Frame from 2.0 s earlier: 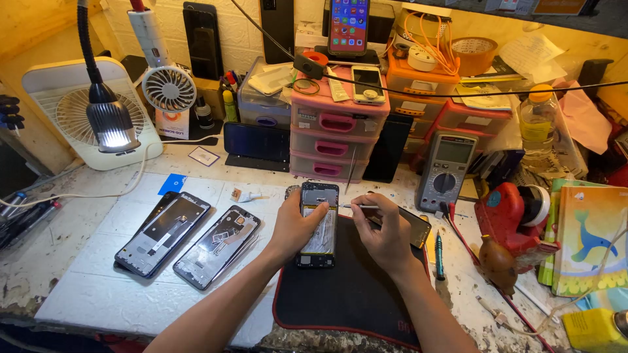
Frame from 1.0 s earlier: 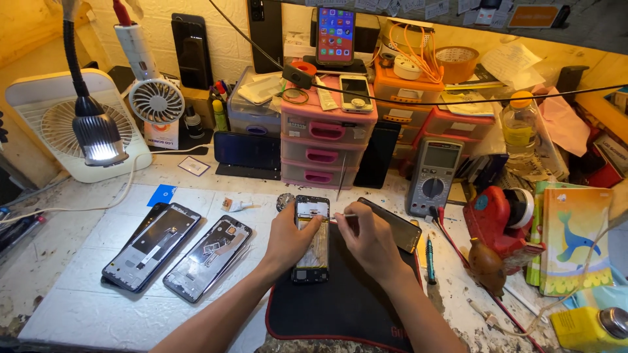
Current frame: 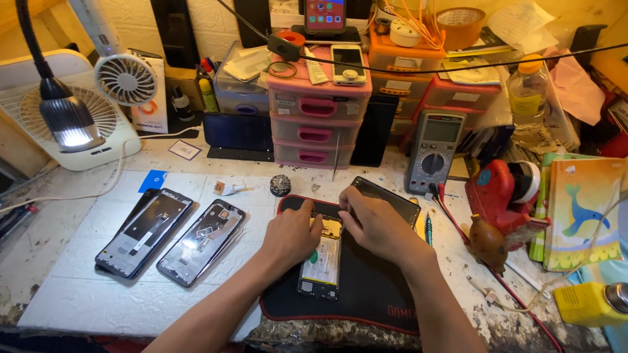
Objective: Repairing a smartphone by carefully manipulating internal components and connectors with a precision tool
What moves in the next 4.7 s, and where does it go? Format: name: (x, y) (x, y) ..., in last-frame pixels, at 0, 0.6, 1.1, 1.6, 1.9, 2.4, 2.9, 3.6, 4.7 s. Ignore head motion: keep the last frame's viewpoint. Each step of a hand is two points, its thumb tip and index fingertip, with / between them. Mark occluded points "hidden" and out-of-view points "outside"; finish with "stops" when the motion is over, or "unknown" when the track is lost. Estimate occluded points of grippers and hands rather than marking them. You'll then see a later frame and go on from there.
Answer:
thin metal precision tool: (350, 210) hidden hidden (352, 212) (357, 197) (355, 195) (356, 200) (351, 204) (345, 206)
left hand: (321, 220)/(312, 212) (323, 239)/(319, 228) (320, 213)/(313, 219) (317, 212)/(313, 219) (324, 216)/(325, 206) (331, 206)/(332, 206) (327, 210)/(328, 211) stops
right hand: (341, 217)/(347, 209) (340, 219)/(341, 208) (338, 223)/(342, 210) (346, 227)/(349, 208) (352, 203)/(362, 189) (351, 199)/(361, 189) (349, 205)/(358, 192) (349, 209)/(355, 195) (345, 214)/(350, 200)

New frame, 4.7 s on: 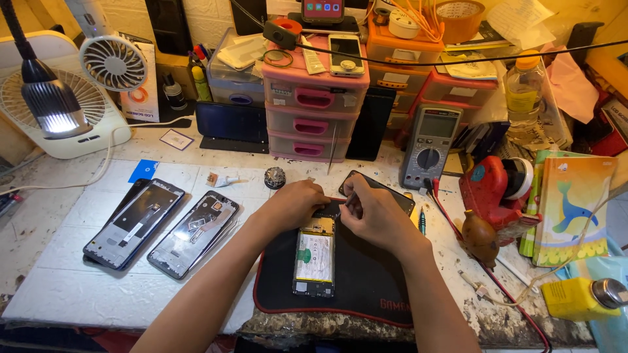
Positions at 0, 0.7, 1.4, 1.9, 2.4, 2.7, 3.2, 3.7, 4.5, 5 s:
thin metal precision tool: (341, 202) (348, 195) (350, 194) (351, 196) (347, 201) (346, 202) (343, 201) (336, 199) (349, 198) (347, 199)
left hand: (319, 207)/(322, 210) (333, 213)/(337, 210) (331, 207)/(331, 207) (335, 215)/(339, 206) (336, 215)/(340, 214) (334, 215)/(335, 215) (331, 209)/(335, 208) (323, 194)/(328, 195) (323, 206)/(325, 207) (323, 207)/(325, 208)
right hand: (340, 210)/(345, 196) (338, 203)/(346, 188) (341, 193)/(359, 185) (340, 198)/(352, 187) (337, 207)/(342, 193) (335, 207)/(340, 193) (335, 207)/(337, 193) (333, 204)/(336, 198) (339, 202)/(343, 196) (341, 204)/(344, 192)

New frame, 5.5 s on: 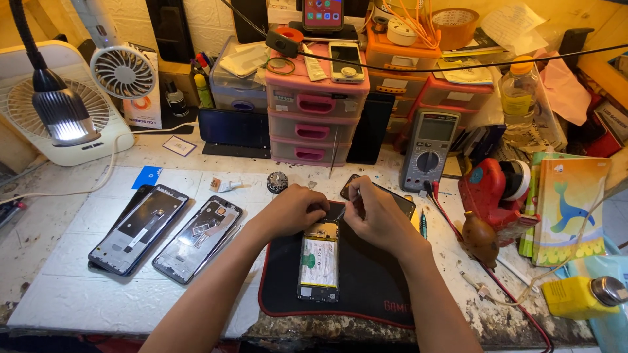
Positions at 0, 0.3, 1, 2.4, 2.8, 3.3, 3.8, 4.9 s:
right hand: (347, 206)/(351, 198) (347, 203)/(353, 197) (352, 198)/(357, 195) (339, 218)/(342, 201) (337, 206)/(340, 200) (340, 205)/(343, 199) (341, 203)/(349, 196) (348, 199)/(356, 194)

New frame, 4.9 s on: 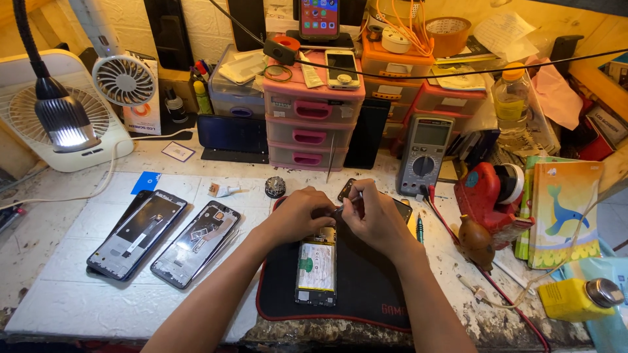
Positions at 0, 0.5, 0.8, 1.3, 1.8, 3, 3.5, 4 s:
thin metal precision tool: (349, 203) (348, 206) (345, 205) (344, 205) (344, 207) (340, 206) (343, 205) (352, 218)
right hand: (345, 202)/(353, 198) (344, 206)/(349, 200) (342, 207)/(346, 201) (341, 208)/(345, 201) (337, 210)/(343, 199) (336, 216)/(339, 200) (341, 212)/(345, 195) (355, 225)/(349, 213)

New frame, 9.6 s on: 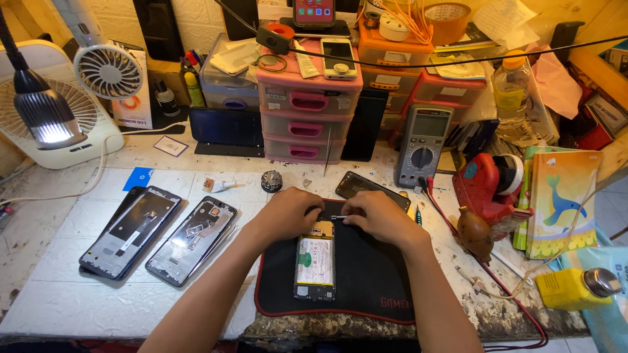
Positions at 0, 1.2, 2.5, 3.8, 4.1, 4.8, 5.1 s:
thin metal precision tool: (341, 217) (341, 218) (343, 198) (327, 201) (342, 203) (328, 199) hidden
left hand: (318, 211)/(320, 212) (317, 212)/(321, 212) (319, 201)/(323, 200) (314, 200)/(313, 200) (327, 200)/(325, 200) (321, 214)/(323, 212) (322, 213)/(323, 211)
right hand: (346, 219)/(344, 216) (346, 221)/(346, 216) (340, 198)/(341, 179) (323, 205)/(330, 184) (340, 212)/(343, 190) (323, 205)/(329, 196) (316, 203)/(325, 196)

